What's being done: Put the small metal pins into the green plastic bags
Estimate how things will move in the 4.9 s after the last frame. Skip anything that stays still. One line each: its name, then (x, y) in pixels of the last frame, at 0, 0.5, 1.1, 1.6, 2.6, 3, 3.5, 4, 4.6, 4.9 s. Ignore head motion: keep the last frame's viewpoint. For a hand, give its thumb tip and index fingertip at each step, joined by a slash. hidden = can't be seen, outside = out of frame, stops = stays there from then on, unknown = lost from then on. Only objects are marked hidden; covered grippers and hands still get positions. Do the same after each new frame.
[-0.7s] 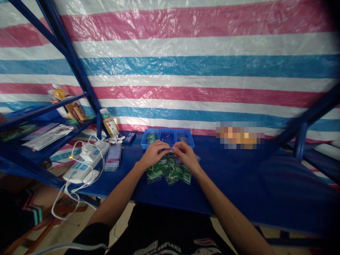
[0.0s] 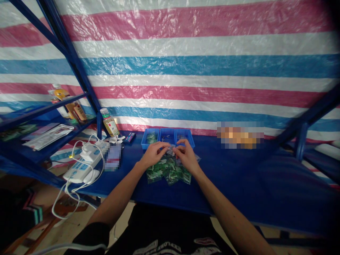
small clear plastic bag: (171, 150) (171, 149) (177, 143) hidden hidden hidden hidden hidden hidden hidden
left hand: (167, 149)/(170, 147) (169, 150)/(169, 151) (168, 148)/(165, 154) (168, 150)/(168, 152) (169, 154)/(171, 152) (169, 153)/(169, 153) stops
right hand: (173, 149)/(175, 145) (173, 149)/(174, 150) (181, 143)/(180, 141) (174, 151)/(173, 152) (173, 151)/(171, 152) (174, 150)/(173, 152) (172, 151)/(174, 158) (172, 153)/(171, 153) (171, 152)/(172, 158) (172, 151)/(172, 154)

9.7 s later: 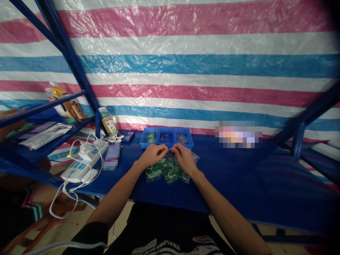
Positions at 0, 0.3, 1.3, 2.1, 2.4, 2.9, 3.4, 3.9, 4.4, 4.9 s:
left hand: (168, 151)/(167, 154) (168, 151)/(167, 154) (167, 145)/(168, 141) (168, 150)/(171, 148) (168, 150)/(171, 148) (169, 154)/(170, 153) (168, 151)/(170, 150) (169, 151)/(170, 149) (169, 152)/(171, 152) (169, 153)/(171, 153)

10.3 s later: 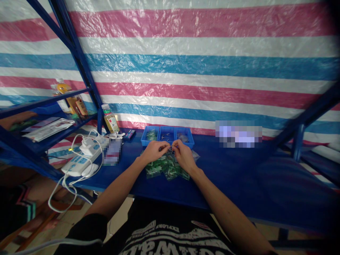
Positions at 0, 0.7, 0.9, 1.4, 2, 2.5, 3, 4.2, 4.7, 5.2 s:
small green plastic bag: hidden hidden hidden hidden hidden hidden hidden (169, 160) (166, 158) (171, 147)
right hand: (174, 148)/(172, 147) (176, 145)/(175, 149) (177, 145)/(175, 147) (176, 147)/(175, 146) (175, 147)/(173, 148) (173, 146)/(173, 151) (174, 145)/(175, 153) (166, 160)/(165, 157) (165, 162)/(163, 161) (174, 146)/(171, 148)

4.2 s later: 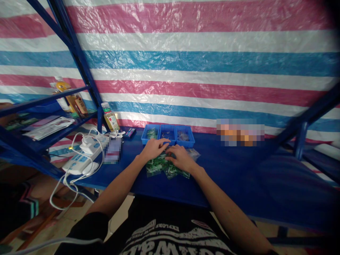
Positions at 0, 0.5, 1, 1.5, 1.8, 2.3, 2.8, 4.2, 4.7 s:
small green plastic bag: (169, 159) (167, 157) (171, 146) (170, 144) (170, 142) (168, 143) (169, 144) (170, 140) (171, 143)
left hand: (168, 144)/(170, 142) (168, 144)/(170, 143) (170, 146)/(171, 144) (170, 145)/(168, 145) (171, 146)/(164, 149) (171, 146)/(165, 148) (171, 146)/(166, 148) (165, 139)/(169, 139) (169, 142)/(168, 143)
right hand: (166, 159)/(166, 155) (165, 160)/(163, 159) (174, 145)/(171, 147) (172, 146)/(171, 146) (173, 144)/(174, 141) (171, 145)/(171, 147) (172, 145)/(172, 147) (178, 139)/(174, 138) (174, 141)/(175, 144)

